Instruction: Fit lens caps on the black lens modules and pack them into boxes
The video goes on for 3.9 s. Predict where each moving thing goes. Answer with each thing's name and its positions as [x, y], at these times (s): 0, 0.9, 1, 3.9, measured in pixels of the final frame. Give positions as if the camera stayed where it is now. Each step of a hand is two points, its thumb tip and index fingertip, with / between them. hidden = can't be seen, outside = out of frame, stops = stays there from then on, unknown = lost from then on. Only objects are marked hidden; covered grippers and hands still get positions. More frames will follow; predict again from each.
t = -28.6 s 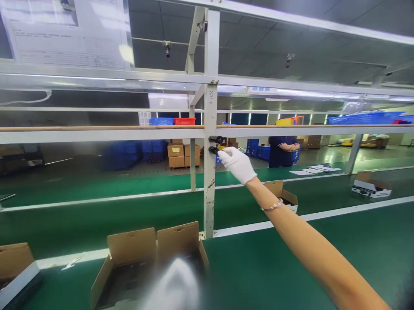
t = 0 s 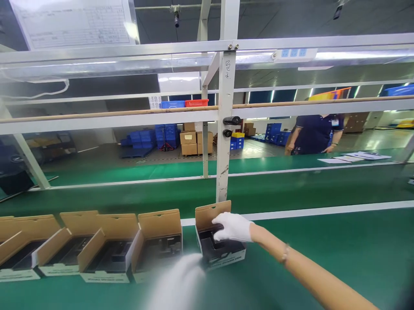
black lens module with cable: [217, 234] [223, 240] [218, 243] hidden
right hand: [223, 241]/[216, 229] [230, 249]/[231, 242] [228, 253]/[227, 248] [227, 140]/[233, 133]

